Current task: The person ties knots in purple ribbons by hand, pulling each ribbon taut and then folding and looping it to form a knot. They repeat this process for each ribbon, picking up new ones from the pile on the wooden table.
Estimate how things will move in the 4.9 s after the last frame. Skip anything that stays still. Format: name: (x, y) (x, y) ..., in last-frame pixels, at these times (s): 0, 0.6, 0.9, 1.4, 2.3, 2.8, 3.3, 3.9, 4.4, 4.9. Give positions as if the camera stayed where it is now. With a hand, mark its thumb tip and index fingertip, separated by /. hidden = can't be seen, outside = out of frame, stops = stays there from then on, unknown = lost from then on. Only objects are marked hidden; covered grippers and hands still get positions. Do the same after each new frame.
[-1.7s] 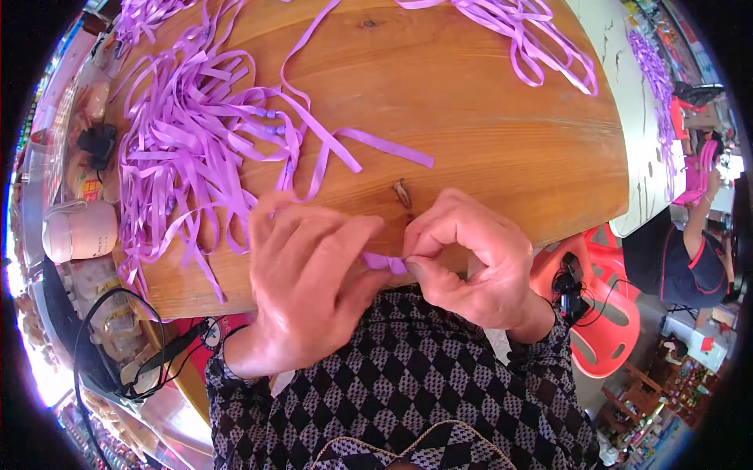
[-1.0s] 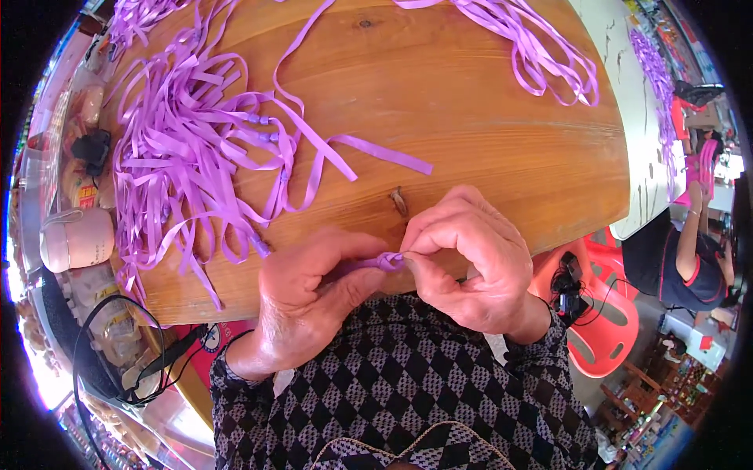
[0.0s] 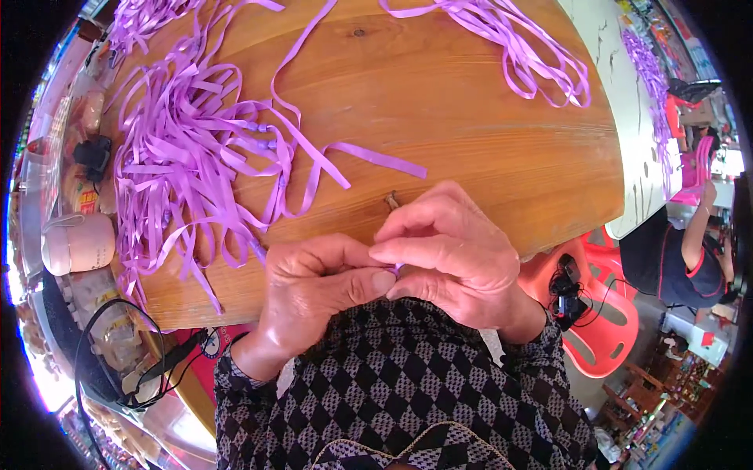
purple ribbon with beads: (394, 269) (394, 279) (398, 278) (392, 277) (387, 286) (405, 295) (345, 241) (377, 266) (382, 159) (369, 165)
left hand: (384, 272)/(382, 267) (383, 281)/(380, 273) (382, 279)/(375, 273) (381, 277)/(375, 274) (368, 285)/(358, 281) (387, 301)/(377, 293) (305, 265)/(294, 248) (372, 256)/(370, 263) (122, 202)/(135, 222) (101, 209)/(102, 220)
right hand: (392, 286)/(387, 248) (390, 288)/(396, 269) (404, 283)/(409, 266) (408, 278)/(412, 267) (419, 283)/(418, 279) (443, 288)/(427, 282) (544, 178)/(551, 146) (372, 268)/(376, 246) (602, 172)/(600, 163) (624, 172)/(619, 161)

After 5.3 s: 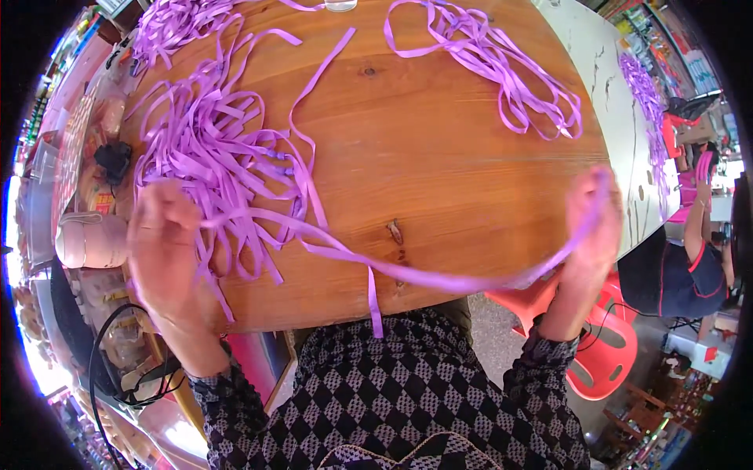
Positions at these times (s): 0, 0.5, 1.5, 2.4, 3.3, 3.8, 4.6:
purple ribbon with beads: (400, 273) (396, 284) (395, 279) (397, 286) (380, 260) (380, 267) (384, 268)
left hand: (152, 197)/(163, 194) (374, 241)/(374, 226) (375, 258)/(369, 241) (379, 275)/(376, 260) (376, 273)/(371, 253) (377, 274)/(371, 259) (381, 280)/(381, 268)
right hand: (597, 179)/(589, 166) (400, 246)/(398, 226) (397, 256)/(398, 230) (403, 270)/(402, 262) (389, 272)/(398, 258) (406, 276)/(400, 258) (400, 277)/(402, 269)

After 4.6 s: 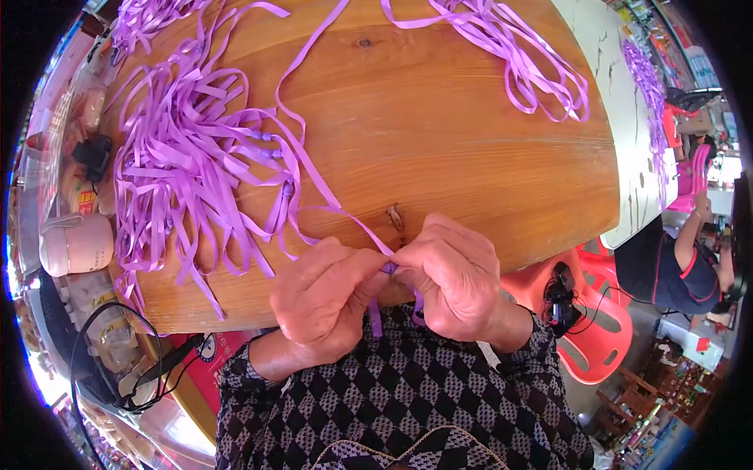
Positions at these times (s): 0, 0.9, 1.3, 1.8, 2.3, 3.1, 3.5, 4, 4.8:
purple ribbon with beads: (387, 261) (416, 125) (493, 55) (458, 46) (458, 46) hidden hidden hidden hidden
purple ribbon with beads: (375, 317) (375, 317) (375, 317) (363, 282) (350, 268) (367, 293) (348, 281) (368, 291) (359, 285)
left hand: (382, 271)/(382, 258) (346, 248)/(324, 190) (325, 254)/(315, 205) (340, 267)/(348, 252) (315, 251)/(303, 246) (373, 307)/(373, 287) (357, 291)/(357, 266) (370, 265)/(349, 258) (357, 249)/(360, 283)
right hand: (402, 267)/(405, 259) (476, 105)/(474, 107) outside (412, 132)/(401, 116) (401, 286)/(400, 277) (400, 274)/(398, 268) (373, 262)/(368, 250) (377, 261)/(374, 244) (373, 248)/(376, 234)

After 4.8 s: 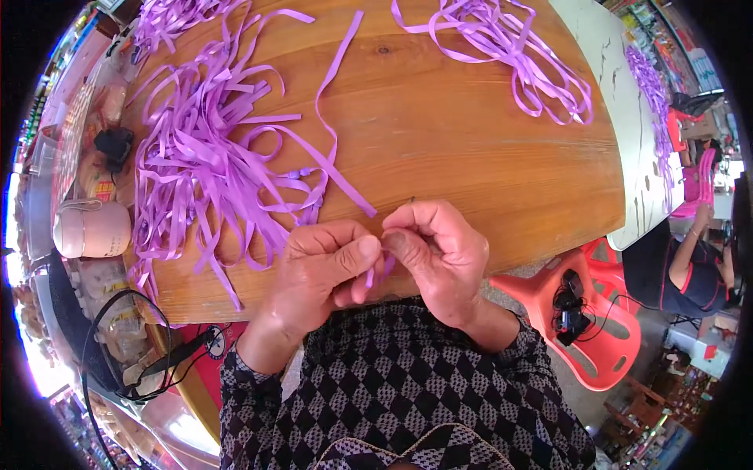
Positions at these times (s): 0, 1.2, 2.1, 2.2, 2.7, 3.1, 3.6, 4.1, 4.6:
purple ribbon with beads: (379, 268) (324, 269) (397, 257) (401, 256) (403, 262) (397, 263) (388, 264) (383, 259) (381, 315)
left hand: (377, 235)/(378, 271) (251, 218)/(253, 204) (386, 261)/(388, 255) (391, 261)/(393, 253) (400, 265)/(396, 258) (385, 269)/(379, 266) (371, 266)/(361, 265) (365, 263)/(355, 261) (358, 308)/(343, 302)
right hand: (391, 238)/(394, 225) (403, 289)/(415, 283) (411, 260)/(419, 250) (404, 270)/(415, 243) (400, 276)/(402, 248) (407, 267)/(421, 253) (410, 267)/(420, 257) (397, 273)/(403, 250) (416, 310)/(425, 313)

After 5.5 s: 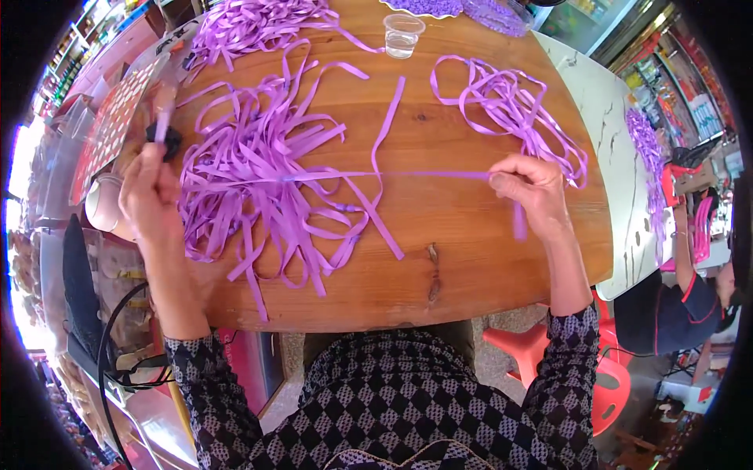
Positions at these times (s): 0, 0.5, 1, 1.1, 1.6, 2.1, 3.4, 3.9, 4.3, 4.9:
purple ribbon with beads: (341, 175) (432, 268) (403, 279) (408, 288) (400, 286) (406, 288) (414, 260) (394, 286) (383, 287) (417, 301)
left hand: (147, 148)/(157, 145) (429, 283)/(424, 270) (417, 302)/(414, 274) (414, 310)/(410, 288) (402, 291)/(407, 274) (409, 292)/(407, 275) (404, 260)/(411, 265) (373, 256)/(375, 248) (378, 270)/(374, 240) (414, 314)/(414, 302)
right hand: (492, 181)/(490, 180) (440, 275)/(440, 267) (438, 291)/(432, 279) (439, 296)/(434, 279) (417, 288)/(423, 281) (415, 280)/(408, 274) (419, 287)/(433, 269) (426, 302)/(440, 293) (422, 311)/(438, 303) (427, 307)/(441, 294)

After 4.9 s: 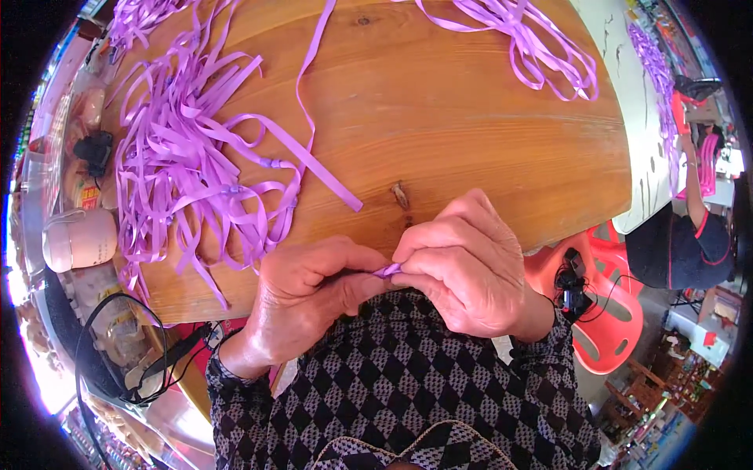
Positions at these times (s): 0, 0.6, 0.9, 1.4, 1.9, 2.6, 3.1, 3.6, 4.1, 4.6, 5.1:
purple ribbon with beads: (386, 271) (395, 266) (399, 278) (382, 285) (396, 276) (366, 264) (387, 257) (378, 257) (381, 259) (381, 270) (378, 277)
left hand: (384, 289)/(383, 272) (388, 278)/(390, 263) (390, 282)/(393, 271) (370, 295)/(363, 278) (388, 286)/(390, 278) (382, 274)/(380, 257) (369, 249)/(373, 255) (372, 251)/(366, 233) (367, 264)/(369, 253) (364, 267)/(363, 261) (366, 266)/(363, 266)
right hand: (401, 278)/(415, 264) (400, 294)/(404, 240) (394, 307)/(382, 260) (399, 287)/(412, 268) (393, 292)/(395, 260) (403, 271)/(411, 254) (421, 242)/(421, 228) (402, 257)/(407, 246) (406, 252)/(409, 246) (399, 259)/(400, 246) (400, 253)/(395, 253)

